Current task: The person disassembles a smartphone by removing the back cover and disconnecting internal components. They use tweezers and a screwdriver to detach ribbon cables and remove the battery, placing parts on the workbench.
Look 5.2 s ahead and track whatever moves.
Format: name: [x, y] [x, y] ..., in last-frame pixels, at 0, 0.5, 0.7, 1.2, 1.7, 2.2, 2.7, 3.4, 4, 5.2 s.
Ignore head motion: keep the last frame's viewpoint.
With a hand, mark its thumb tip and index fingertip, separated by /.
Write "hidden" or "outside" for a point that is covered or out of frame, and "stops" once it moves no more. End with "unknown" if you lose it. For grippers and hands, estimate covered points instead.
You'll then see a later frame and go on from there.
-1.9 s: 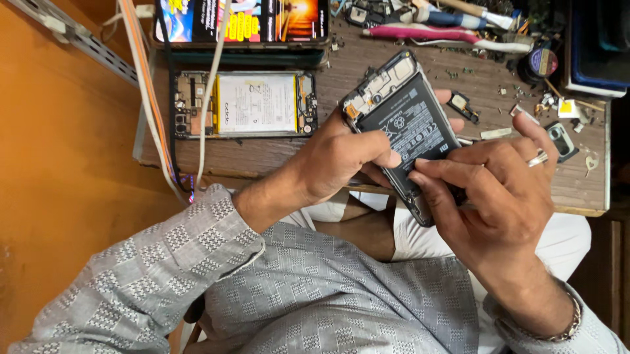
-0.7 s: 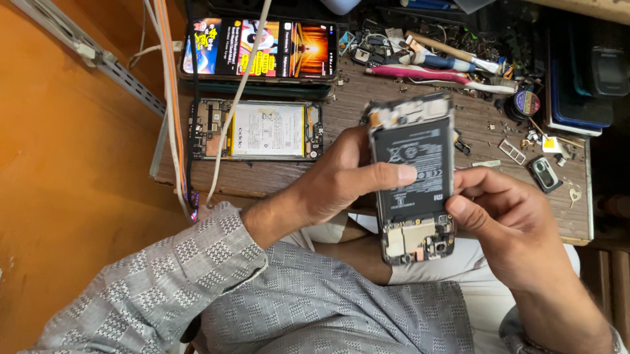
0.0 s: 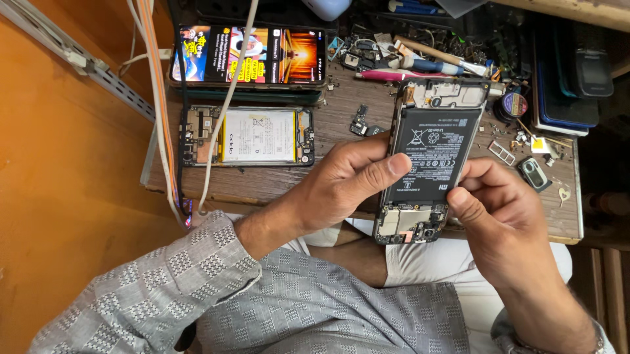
opened smartphone with black battery: [429, 161] [397, 158] [373, 166] [394, 190] [407, 197] [414, 193] [414, 193] [414, 192] [411, 199] [409, 211]
metal tweezers: hidden [461, 191] [461, 191] [503, 197] [612, 222] [569, 252] [595, 225] [574, 269] [572, 239] [597, 196]
left hand: [401, 164]/[422, 174] [388, 143]/[411, 144] [348, 117]/[412, 136] [391, 148]/[433, 190] [404, 162]/[442, 203] [410, 164]/[440, 198] [414, 167]/[437, 205] [413, 163]/[441, 200] [412, 169]/[439, 207] [412, 184]/[429, 232]
right hand: [455, 191]/[447, 176] [517, 165]/[524, 161] [498, 178]/[509, 166] [504, 211]/[498, 180] [546, 204]/[573, 200] [492, 207]/[519, 195] [521, 203]/[535, 200] [513, 221]/[528, 227] [512, 195]/[530, 199] [533, 192]/[546, 199]

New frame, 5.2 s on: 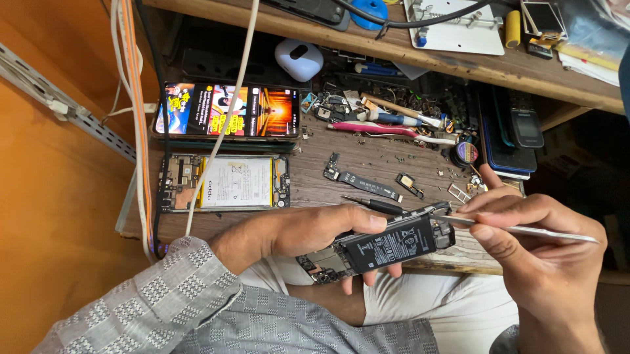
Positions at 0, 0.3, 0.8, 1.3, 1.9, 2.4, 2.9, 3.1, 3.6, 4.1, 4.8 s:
opened smartphone with black battery: [379, 245] [387, 264] [361, 323] [359, 334] [352, 324] [351, 319] [353, 312] [352, 312] [349, 318] [351, 316] [355, 312]
metal tweezers: [515, 228] [538, 266] [481, 299] [469, 304] [493, 317] [467, 347] outside outside [455, 347] [458, 337] outside
left hand: [379, 222]/[398, 264] [391, 240]/[407, 283] [372, 290]/[381, 345] [373, 303]/[376, 353] [363, 294]/[376, 347] [359, 285]/[379, 339] [361, 281]/[381, 331] [360, 284]/[377, 329] [361, 287]/[371, 340] [361, 283]/[379, 334] [362, 282]/[381, 327]
right hand: [475, 225]/[485, 231] [500, 258]/[512, 252] [452, 300]/[454, 290] [446, 305]/[444, 297] [465, 311]/[457, 296] [447, 329]/[451, 326] [433, 346]/[443, 349] [414, 343]/[421, 346] [431, 333]/[431, 337] [443, 331]/[436, 335] [416, 344]/[424, 344]

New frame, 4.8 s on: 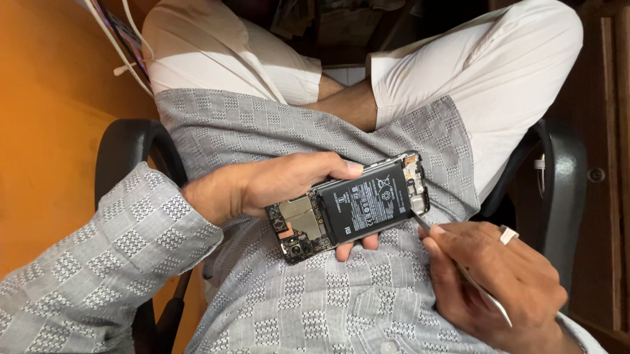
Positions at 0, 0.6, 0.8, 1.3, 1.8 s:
opened smartphone with black battery: [348, 207] [343, 209] [346, 209] [357, 216] [352, 220]
metal tweezers: [465, 269] [490, 232] [493, 266] [510, 261] [465, 288]
left hand: [355, 170]/[384, 217] [351, 171]/[380, 220] [351, 172]/[383, 223] [356, 176]/[392, 225] [353, 179]/[390, 232]
right hand: [429, 236]/[439, 238] [458, 214]/[459, 213] [455, 236]/[461, 233] [489, 254]/[487, 230] [434, 288]/[439, 272]

